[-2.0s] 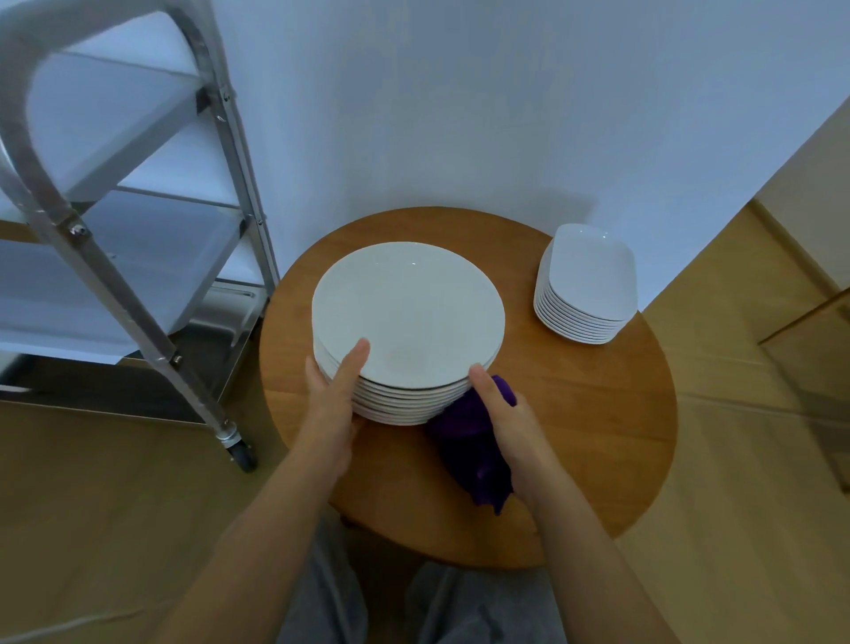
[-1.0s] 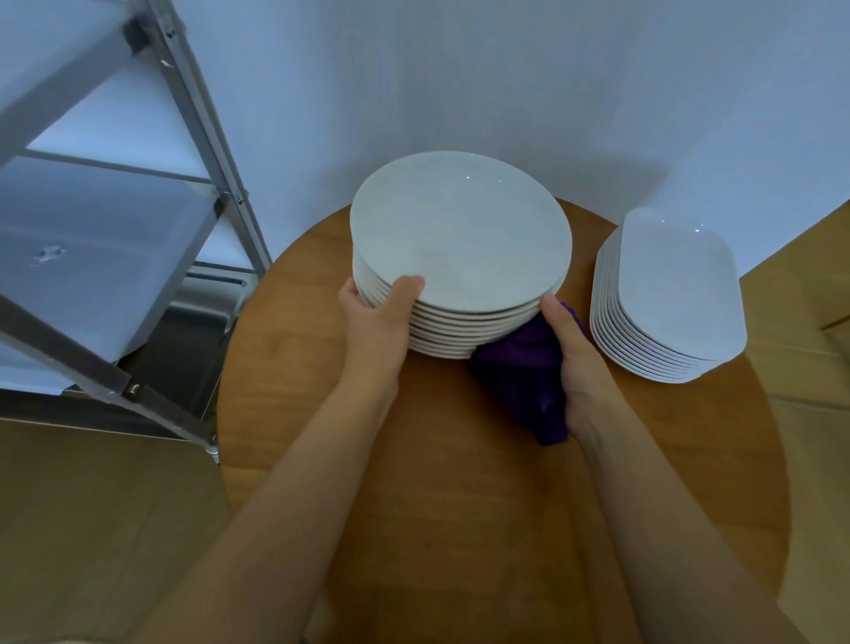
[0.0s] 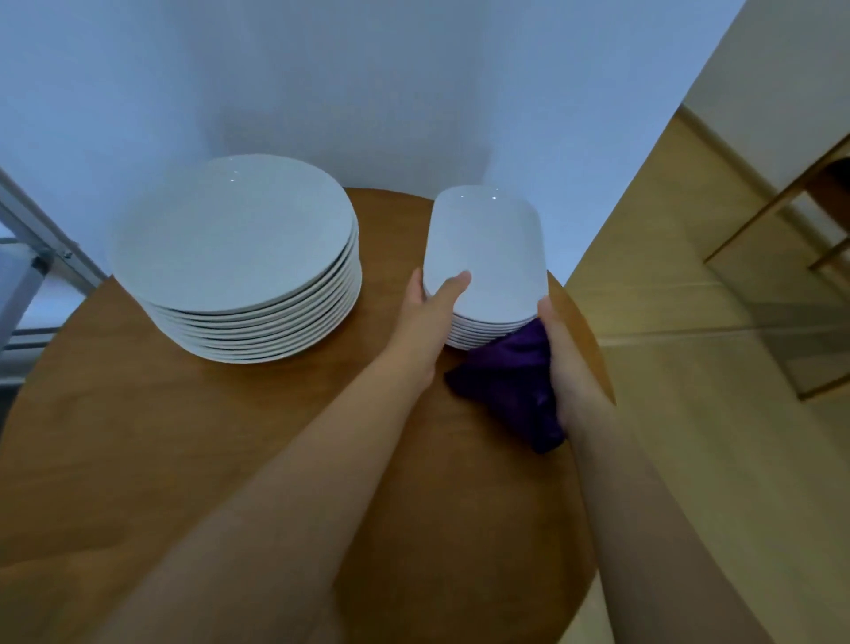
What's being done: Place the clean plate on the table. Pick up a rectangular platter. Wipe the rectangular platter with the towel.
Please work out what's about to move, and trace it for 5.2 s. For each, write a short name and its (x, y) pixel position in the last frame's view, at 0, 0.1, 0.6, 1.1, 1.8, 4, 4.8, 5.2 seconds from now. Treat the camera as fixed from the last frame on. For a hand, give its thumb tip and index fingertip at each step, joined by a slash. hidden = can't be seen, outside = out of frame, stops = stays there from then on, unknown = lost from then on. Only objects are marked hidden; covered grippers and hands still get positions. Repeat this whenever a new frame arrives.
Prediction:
purple towel: (513, 382) (511, 385) (478, 467) outside outside outside outside outside
stack of white rectangular platters: (486, 268) (486, 268) (460, 328) (366, 517) (323, 557) hidden hidden hidden
white rectangular platter: (486, 254) (486, 254) (460, 317) (372, 487) (344, 502) outside outside outside
left hand: (469, 275)/(442, 265) (464, 292)/(439, 265) (424, 369)/(400, 323) (302, 526)/(299, 493) (265, 532)/(231, 481) outside outside outside
right hand: (534, 296)/(495, 323) (522, 299)/(495, 322) (480, 388)/(475, 402) (368, 592)/(392, 562) outside/(354, 620) outside outside outside

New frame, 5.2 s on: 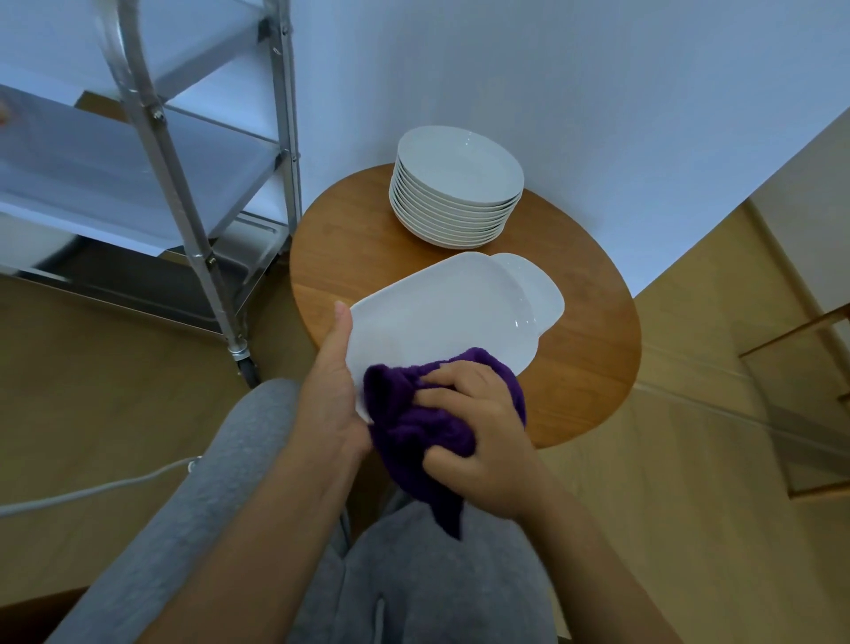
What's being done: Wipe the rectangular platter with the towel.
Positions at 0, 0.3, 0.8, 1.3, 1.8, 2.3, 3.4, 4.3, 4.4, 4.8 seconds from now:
purple towel: (422, 425) (499, 371) (413, 340) (445, 386) (512, 412) (455, 341) (559, 348) (407, 355) (397, 350) (522, 350)
white rectangular platter: (441, 325) (444, 346) (480, 324) (459, 323) (458, 322) (481, 454) (458, 300) (416, 269) (396, 266) (452, 293)
left hand: (343, 302)/(399, 314) (365, 288)/(404, 295) (344, 302)/(396, 303) (380, 270)/(419, 292) (413, 346)/(400, 309) (442, 424)/(467, 375) (406, 304)/(406, 269) (383, 299)/(428, 300) (359, 298)/(401, 301) (380, 294)/(429, 277)
right hand: (415, 437)/(401, 403) (512, 338)/(539, 285) (352, 373)/(360, 283) (423, 402)/(430, 364) (523, 375)/(518, 347) (439, 380)/(410, 245) (541, 337)/(589, 319) (377, 401)/(385, 305) (356, 396)/(376, 314) (490, 354)/(542, 302)

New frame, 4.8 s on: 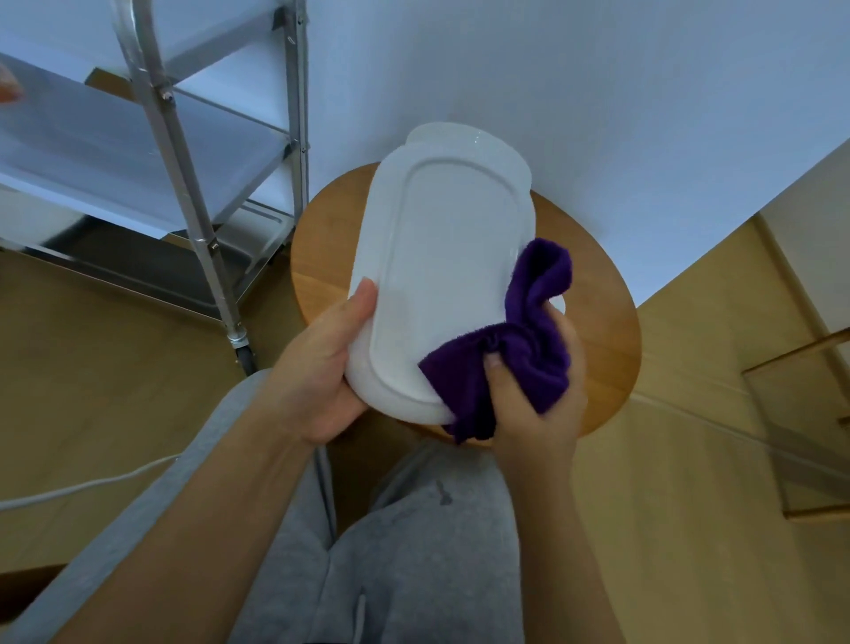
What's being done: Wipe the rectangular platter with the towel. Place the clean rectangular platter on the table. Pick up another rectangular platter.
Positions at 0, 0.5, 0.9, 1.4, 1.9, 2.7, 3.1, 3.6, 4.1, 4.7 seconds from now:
purple towel: (515, 348) (555, 266) (441, 372) (498, 351) (488, 347) (509, 356) (526, 377) (471, 404) (433, 383) (511, 347)
white rectangular platter: (442, 281) (454, 342) (390, 278) (365, 244) (375, 274) stops
white rectangular platter: hidden hidden hidden (492, 290) (492, 290) (491, 279) (497, 323) (461, 329) (473, 404) (457, 389)
left hand: (373, 282)/(424, 268) (407, 313)/(451, 321) (342, 265)/(362, 258) (384, 264)/(379, 245) (406, 315)/(397, 289) (434, 252)/(424, 250) (417, 324)/(428, 317) (404, 314)/(424, 319) (403, 324)/(433, 340) (405, 347)/(433, 340)
right hand: (482, 350)/(538, 301) (548, 254)/(546, 247) (443, 350)/(483, 333) (494, 333)/(543, 323) (484, 331)/(526, 320) (509, 337)/(546, 328) (518, 358)/(562, 345) (424, 434)/(448, 351) (396, 385)/(410, 293) (496, 336)/(558, 311)

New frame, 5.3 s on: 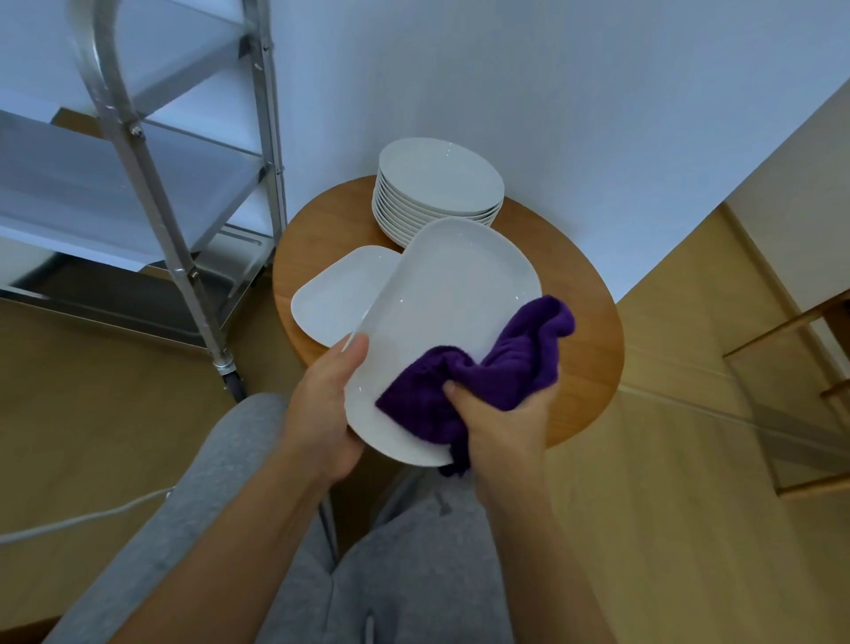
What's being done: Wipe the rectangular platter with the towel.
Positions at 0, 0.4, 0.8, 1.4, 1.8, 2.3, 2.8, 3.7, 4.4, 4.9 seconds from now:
purple towel: (478, 377) (547, 348) (516, 377) (481, 327) (507, 328) (410, 437) (585, 360) (386, 313) (465, 334) (519, 355)
white rectangular platter: (442, 332) (448, 373) (425, 325) (482, 470) (430, 397) (416, 340) (458, 324) (470, 373) (402, 318) (441, 331)
left hand: (363, 335)/(388, 315) (376, 325)/(387, 304) (390, 352)/(379, 338) (427, 403)/(448, 374) (391, 335)/(410, 320) (393, 328)/(401, 339) (395, 326)/(365, 313) (348, 297)/(380, 305) (344, 296)/(382, 283) (462, 391)/(458, 348)
right hand: (439, 380)/(532, 332) (516, 344)/(594, 321) (484, 370)/(562, 357) (459, 346)/(485, 270) (484, 324)/(531, 300) (367, 484)/(384, 399) (530, 381)/(545, 330) (336, 359)/(376, 276) (417, 326)/(477, 278) (490, 332)/(497, 314)

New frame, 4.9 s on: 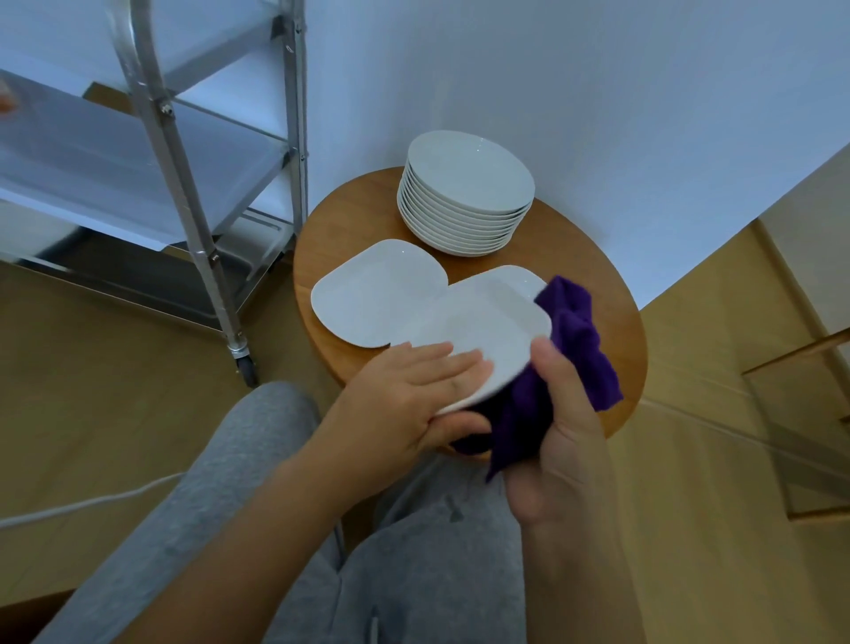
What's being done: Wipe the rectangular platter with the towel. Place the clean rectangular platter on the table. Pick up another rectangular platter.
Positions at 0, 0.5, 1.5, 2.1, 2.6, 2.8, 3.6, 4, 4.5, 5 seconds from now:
purple towel: (552, 369) (525, 387) (489, 362) (514, 368) (544, 369) (571, 369) (459, 351) (443, 343) (506, 326) (456, 359)
white rectangular platter: (471, 339) (473, 304) (399, 256) (418, 252) stops
white rectangular platter: hidden hidden (504, 297) (506, 303) (517, 298) (518, 299) (536, 324) (461, 353) (439, 334) (455, 285)
left hand: (490, 403)/(485, 356) (438, 364)/(423, 353) (332, 309)/(335, 315) (449, 308)/(424, 317) (441, 295)/(440, 318) (449, 308)/(452, 306) (415, 299)/(432, 324) (378, 302)/(398, 329) unknown
right hand: (527, 345)/(528, 323) (469, 383)/(472, 375) (480, 345)/(513, 335) (506, 349)/(538, 342) (542, 356)/(560, 344) (584, 362)/(595, 345) (403, 363)/(410, 301) (406, 337)/(443, 271) (497, 307)/(569, 300) (418, 346)/(497, 347)

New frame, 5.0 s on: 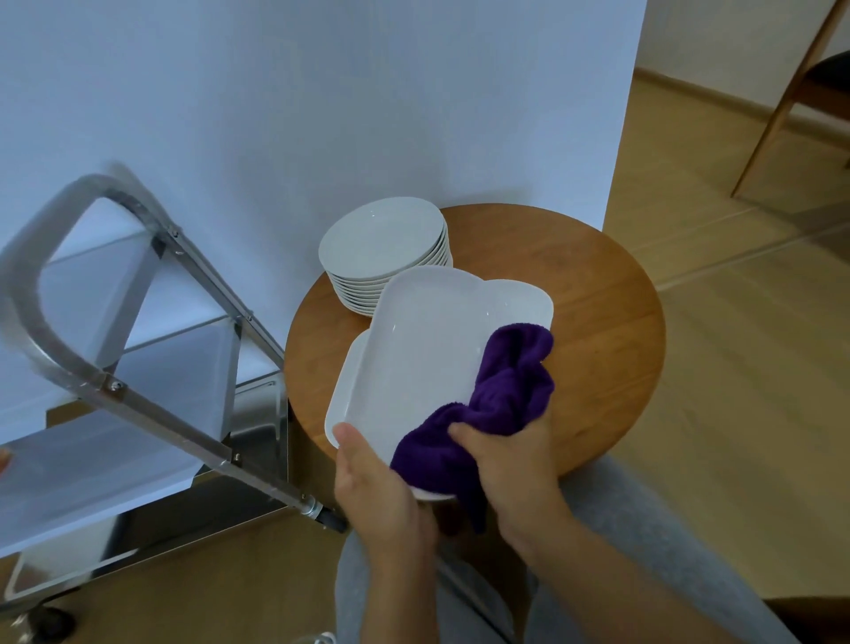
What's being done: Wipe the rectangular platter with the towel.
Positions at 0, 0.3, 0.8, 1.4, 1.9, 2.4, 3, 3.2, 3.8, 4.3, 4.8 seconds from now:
purple towel: (481, 409) (520, 381) (508, 399) (520, 364) (508, 367) (531, 351) (454, 399) (492, 365) (586, 330) (402, 388) (527, 347)
white rectangular platter: (425, 372) (435, 437) (408, 382) (491, 456) (462, 486) (434, 418) (453, 334) (418, 300) (435, 380) (445, 336) (426, 410)
left hand: (337, 417)/(363, 411) (336, 398)/(360, 417) (393, 427)/(396, 426) (436, 396)/(452, 398) (397, 378)/(416, 406) (342, 397)/(338, 387) (385, 333)/(391, 327) (420, 298)/(412, 296) (363, 392)/(386, 361) (362, 400)/(391, 379) (360, 411)/(385, 380)
right hand: (441, 426)/(507, 370) (492, 412)/(508, 338) (466, 416)/(531, 370) (489, 387)/(521, 311) (490, 390)/(484, 324) (505, 362)/(563, 295) (448, 428)/(460, 363) (464, 379)/(475, 324) (553, 313)/(594, 279) (358, 439)/(356, 364) (509, 342)/(515, 305)

